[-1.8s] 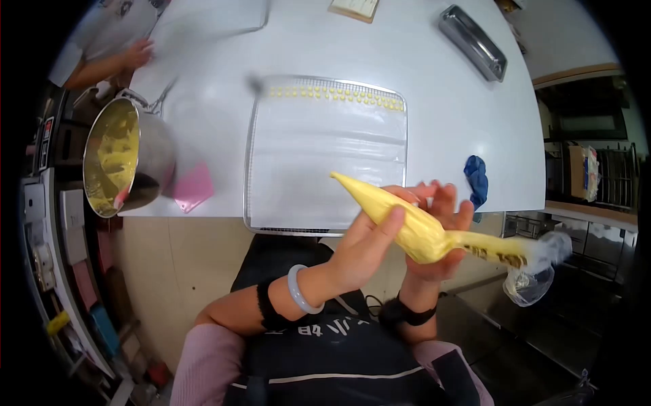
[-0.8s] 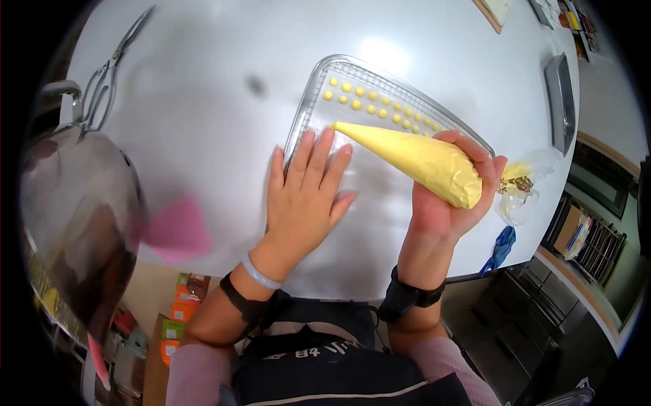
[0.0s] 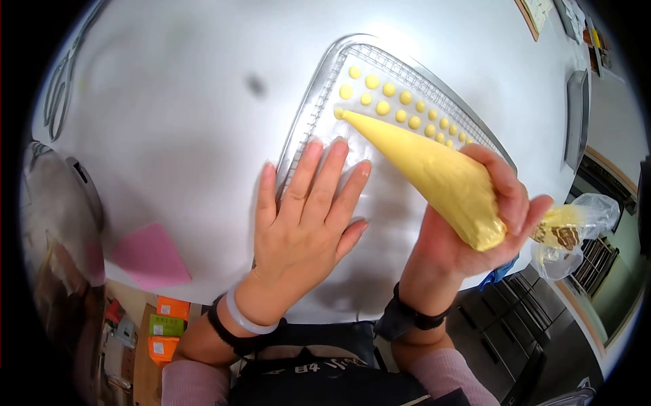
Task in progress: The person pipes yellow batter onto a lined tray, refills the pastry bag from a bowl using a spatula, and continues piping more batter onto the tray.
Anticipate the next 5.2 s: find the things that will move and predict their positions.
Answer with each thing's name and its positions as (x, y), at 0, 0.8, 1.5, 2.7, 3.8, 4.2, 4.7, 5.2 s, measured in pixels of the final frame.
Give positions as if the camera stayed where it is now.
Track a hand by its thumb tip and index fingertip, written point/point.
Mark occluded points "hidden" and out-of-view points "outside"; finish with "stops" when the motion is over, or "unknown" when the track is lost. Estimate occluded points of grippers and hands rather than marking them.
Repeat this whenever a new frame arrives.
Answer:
pastry bag of yellow batter: (442, 179) (447, 196) (463, 202) (485, 216) (501, 226) (504, 232) stops
left hand: (356, 220)/(360, 166) (357, 216)/(356, 167) (356, 218)/(354, 168) (358, 215)/(351, 162) (358, 216)/(353, 161) (360, 217)/(352, 163) (363, 214)/(357, 162) (369, 212)/(363, 159)
right hand: (544, 199)/(507, 234) (571, 225)/(512, 270) (571, 227)/(516, 274) (569, 234)/(528, 271) (568, 241)/(536, 272) (567, 248)/(536, 277) (564, 247)/(535, 273) (561, 247)/(536, 272)

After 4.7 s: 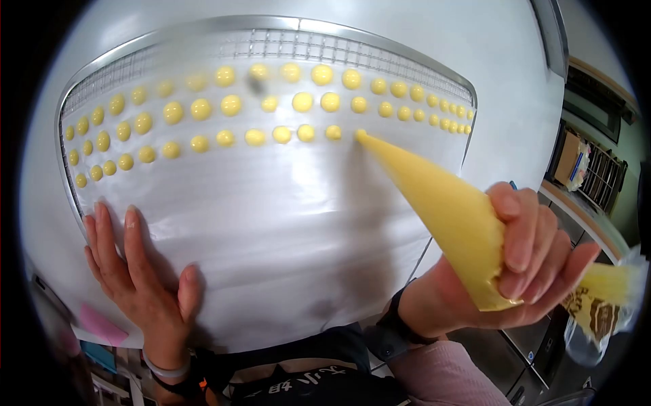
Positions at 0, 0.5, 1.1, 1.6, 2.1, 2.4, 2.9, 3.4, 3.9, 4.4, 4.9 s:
pastry bag of yellow batter: (456, 216) (465, 211) (480, 213) (492, 207) (507, 212) (505, 206) (516, 207) (566, 256) (142, 364) (79, 295) (107, 299)
right hand: (596, 245)/(527, 307) (586, 232)/(532, 295) (584, 235)/(537, 287) (582, 227)/(543, 274) (583, 229)/(548, 268) (580, 225)/(548, 262) (578, 228)/(549, 259) (589, 251)/(602, 250) unknown

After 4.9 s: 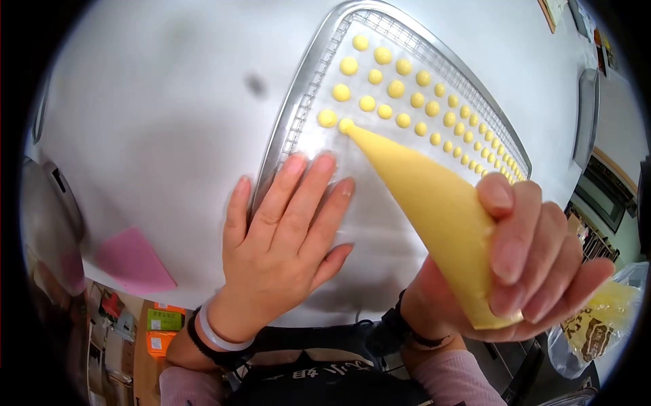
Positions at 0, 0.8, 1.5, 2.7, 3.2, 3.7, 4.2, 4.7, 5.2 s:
pastry bag of yellow batter: (446, 215) (488, 223) (491, 233) (510, 244) (510, 240) (516, 247) (517, 248) (518, 247) (524, 253)
right hand: (610, 254)/(527, 322) (604, 249)/(549, 309) (593, 254)/(543, 306) (582, 263)/(544, 297) (576, 256)/(543, 289) (576, 262)/(547, 291) (571, 263)/(544, 289) (569, 262)/(544, 286) (569, 268)/(545, 287)

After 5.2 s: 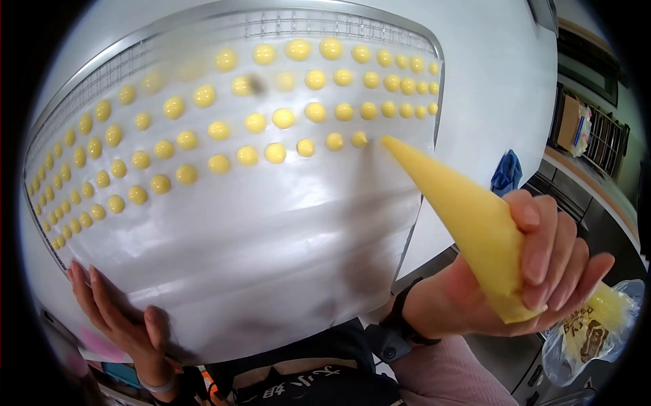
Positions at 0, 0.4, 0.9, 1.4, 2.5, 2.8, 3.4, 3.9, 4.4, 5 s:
pastry bag of yellow batter: (478, 223) (486, 211) (494, 204) (519, 220) (67, 341) (75, 341) (87, 340) (112, 355) (125, 340) (197, 349)
left hand: (143, 301)/(89, 262) (142, 298)/(90, 261) (142, 297)/(90, 261) (141, 303)/(88, 264) (131, 327)/(97, 291) (129, 325)/(99, 291) (123, 325)/(98, 290) (134, 325)/(96, 288) stops
right hand: (604, 240)/(542, 306) (598, 228)/(547, 285) (594, 225)/(550, 271) (598, 246)/(570, 281) unknown

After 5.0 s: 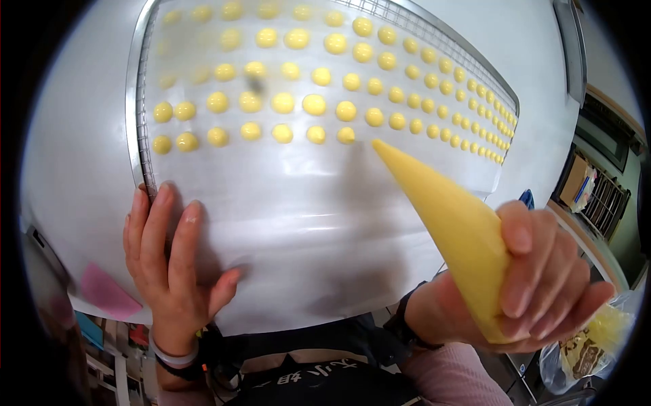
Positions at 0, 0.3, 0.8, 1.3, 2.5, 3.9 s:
pastry bag of yellow batter: (466, 233) (463, 240) (485, 228) (488, 223) (505, 224) (521, 230)
left hand: (236, 264)/(190, 201) (238, 265)/(188, 203) (236, 264)/(186, 205) (237, 269)/(183, 204) (385, 237)/(375, 191) (375, 241)/(379, 188)
right hand: (612, 263)/(535, 328) (606, 255)/(536, 324) (599, 252)/(542, 309) (590, 242)/(542, 289) (587, 246)/(545, 281) (582, 249)/(551, 276)

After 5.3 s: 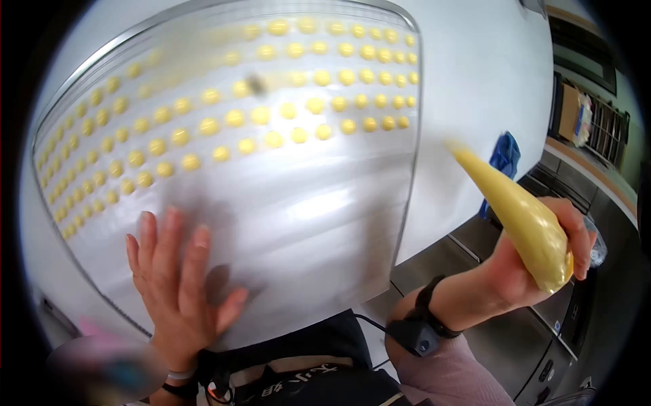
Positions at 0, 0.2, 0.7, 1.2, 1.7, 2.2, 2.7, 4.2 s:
pastry bag of yellow batter: (522, 225) (497, 267) (80, 315) (87, 314) (92, 305) (99, 301) (127, 299) (259, 276)
left hand: (228, 280)/(188, 224) (179, 310)/(139, 262) (138, 303)/(108, 270) (140, 304)/(115, 273) unknown
right hand: (593, 227)/(571, 280) (606, 259)/(562, 340) unknown

